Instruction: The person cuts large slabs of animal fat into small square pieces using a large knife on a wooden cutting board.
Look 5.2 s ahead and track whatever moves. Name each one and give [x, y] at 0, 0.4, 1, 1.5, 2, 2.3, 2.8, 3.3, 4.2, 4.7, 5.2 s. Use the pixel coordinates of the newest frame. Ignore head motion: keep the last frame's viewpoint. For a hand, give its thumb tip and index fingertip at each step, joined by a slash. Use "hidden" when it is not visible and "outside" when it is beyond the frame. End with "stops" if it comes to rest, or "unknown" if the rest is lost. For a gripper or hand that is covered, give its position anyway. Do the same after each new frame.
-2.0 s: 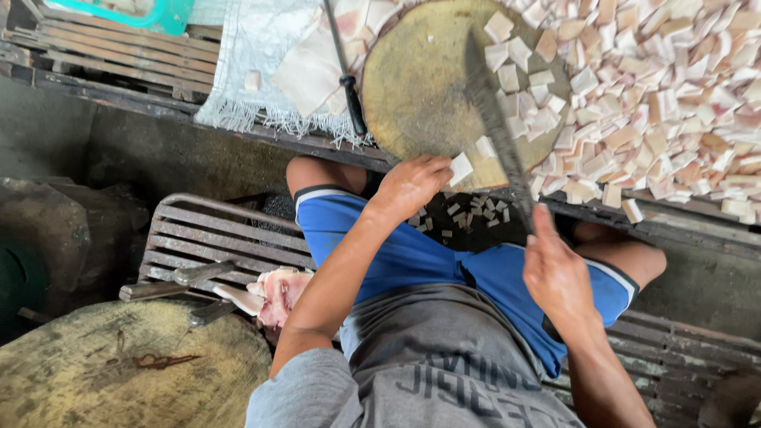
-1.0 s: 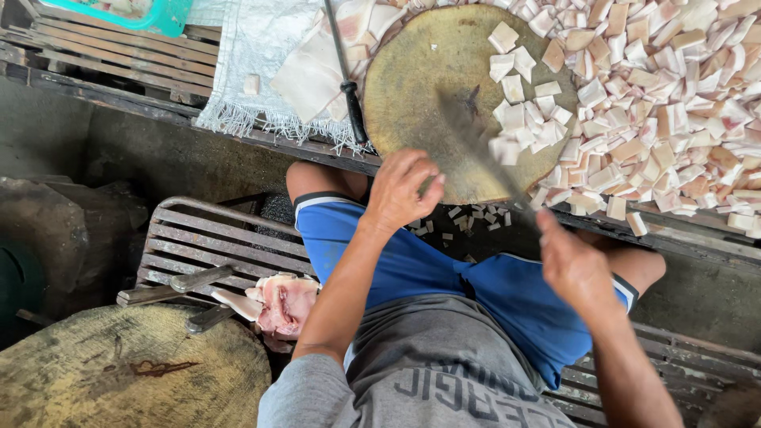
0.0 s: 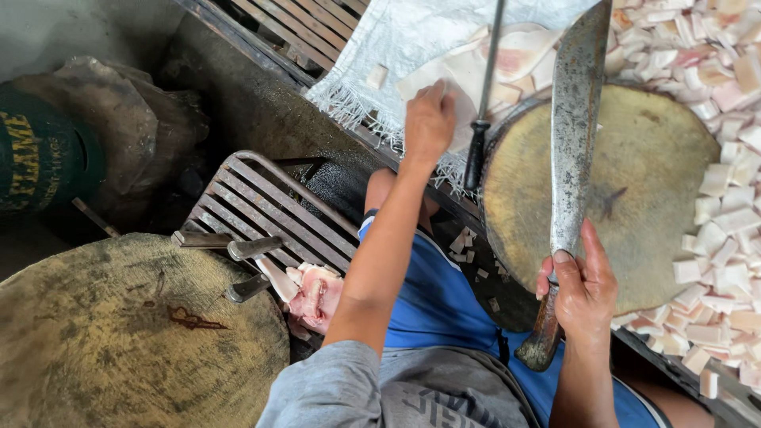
large machete knife: [571, 184] [576, 181] [696, 270] [723, 333] [718, 322] [696, 300] outside [683, 298] [682, 299] [696, 302] outside
triangular slab of fat: [458, 77] [439, 81] [606, 44] [621, 248] [639, 257] [639, 262] [635, 257] [626, 276] [631, 281] [629, 269] [622, 265]
left hand: [448, 93]/[440, 80] [488, 64]/[471, 71] [587, 16]/outside [615, 231]/[622, 208] [650, 231]/[659, 198] [626, 240]/[630, 216] [638, 224]/[634, 205] [642, 248]/[653, 232] [631, 259]/[631, 250] [611, 236]/[610, 214] [588, 220]/[586, 207]
right hand: [559, 257]/[588, 218] [557, 249]/[585, 213] [648, 333]/[693, 301] [678, 402]/[724, 377] [673, 402]/[715, 380] [662, 390]/[701, 366] outside [665, 376]/[708, 347] [663, 396]/[698, 370] [658, 400]/[705, 377] outside

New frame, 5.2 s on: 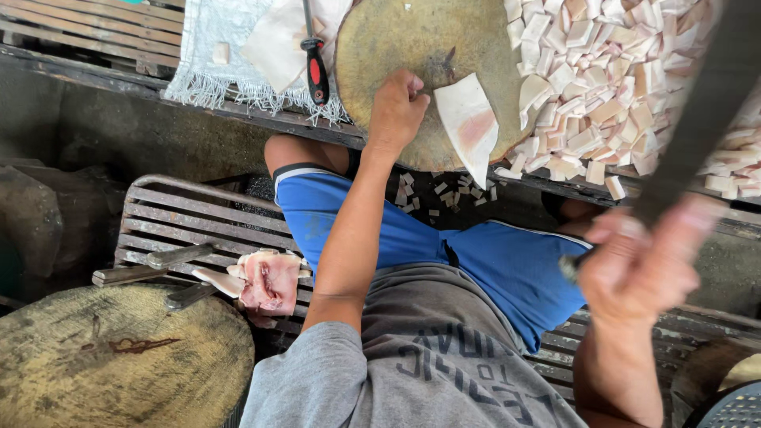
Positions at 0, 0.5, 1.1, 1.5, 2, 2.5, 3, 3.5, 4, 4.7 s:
large machete knife: [690, 131] [479, 117] [691, 208] [481, 131] [508, 103] [496, 127] [477, 148] [612, 121] [541, 130] [478, 143]
long tapered fat strip: hidden hidden hidden hidden [458, 131] [435, 124] [419, 134] [426, 135] [444, 125] [447, 143]
left hand: [426, 98]/[417, 87] [458, 107]/[447, 81] [441, 101]/[432, 87] [452, 108]/[447, 82] [437, 109]/[437, 99] [401, 148]/[403, 128] [383, 159]/[384, 137] [396, 157]/[395, 134] [428, 158]/[410, 114] [424, 170]/[428, 138]
right hand: [621, 225]/[675, 200] [502, 202]/[510, 163] [638, 215]/[732, 210] [503, 209]/[515, 167] [515, 166]/[531, 126] [514, 214]/[526, 174] [511, 238]/[518, 199] [557, 228]/[607, 213] [545, 221]/[570, 178] [510, 244]/[514, 198]

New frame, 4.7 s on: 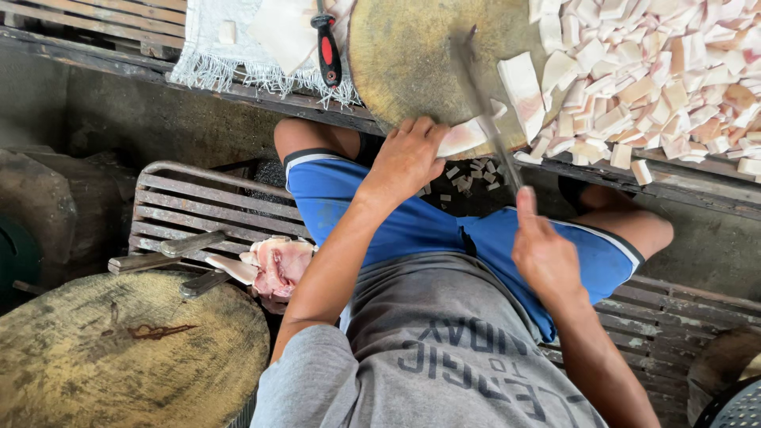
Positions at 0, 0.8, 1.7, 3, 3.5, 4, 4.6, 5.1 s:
large machete knife: [492, 137] [523, 115] [495, 135] [484, 132] [600, 117] [555, 145] [548, 127] [566, 128]
wide fat strip: [523, 94] [523, 94] [523, 94] [523, 94] [539, 88] [474, 26] [491, 139] [486, 133]
left hand: [437, 165]/[441, 132] [437, 162]/[439, 141] [447, 158]/[446, 140] [463, 155]/[449, 141] [520, 87]/[525, 49] [459, 39]/[455, 24] [470, 148]/[472, 129] [455, 141]/[455, 124]
right hand: [524, 239]/[530, 193] [545, 216]/[563, 174] [522, 222]/[527, 183] [516, 210]/[523, 168] [584, 195]/[617, 152] [562, 237]/[581, 198] [562, 209]/[574, 171] [563, 223]/[582, 188]

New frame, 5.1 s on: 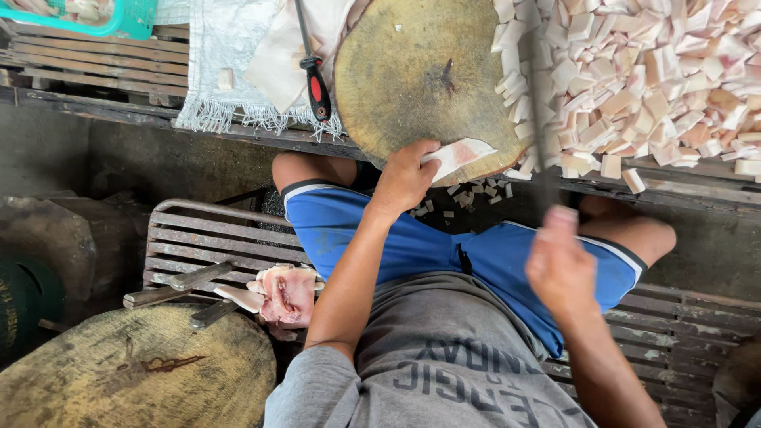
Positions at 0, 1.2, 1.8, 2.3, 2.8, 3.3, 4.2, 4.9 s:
large machete knife: [541, 143] [474, 156] [470, 159] [516, 150] [543, 137] [606, 139] [489, 168] [496, 154]
wide fat strip: [455, 157] [455, 157] [450, 161] [453, 158] [472, 137] hidden hidden hidden
small pointed fat offcut: hidden hidden hidden hidden hidden hidden [454, 113] [462, 163]
left hand: [436, 161]/[435, 144] [441, 161]/[441, 153] [443, 164]/[436, 157] [440, 172]/[431, 158] [460, 156]/[472, 137] [525, 102]/[537, 66] [449, 124]/[448, 110] [431, 176]/[448, 164]
right hand: [548, 236]/[561, 201] [524, 241]/[524, 205] [519, 240]/[517, 204] [516, 244]/[519, 205] [553, 216]/[567, 172] [591, 215]/[621, 174] [533, 249]/[534, 211] [532, 237]/[536, 195]

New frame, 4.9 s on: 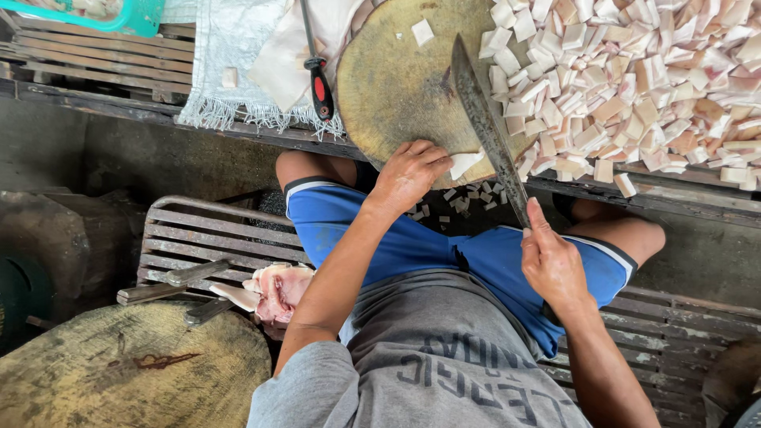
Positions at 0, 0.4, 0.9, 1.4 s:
large machete knife: [497, 155] [518, 156] [557, 133] [503, 166]
right hand: [530, 237]/[535, 195] [538, 245]/[542, 210] [539, 253]/[553, 221] [536, 264]/[546, 226]

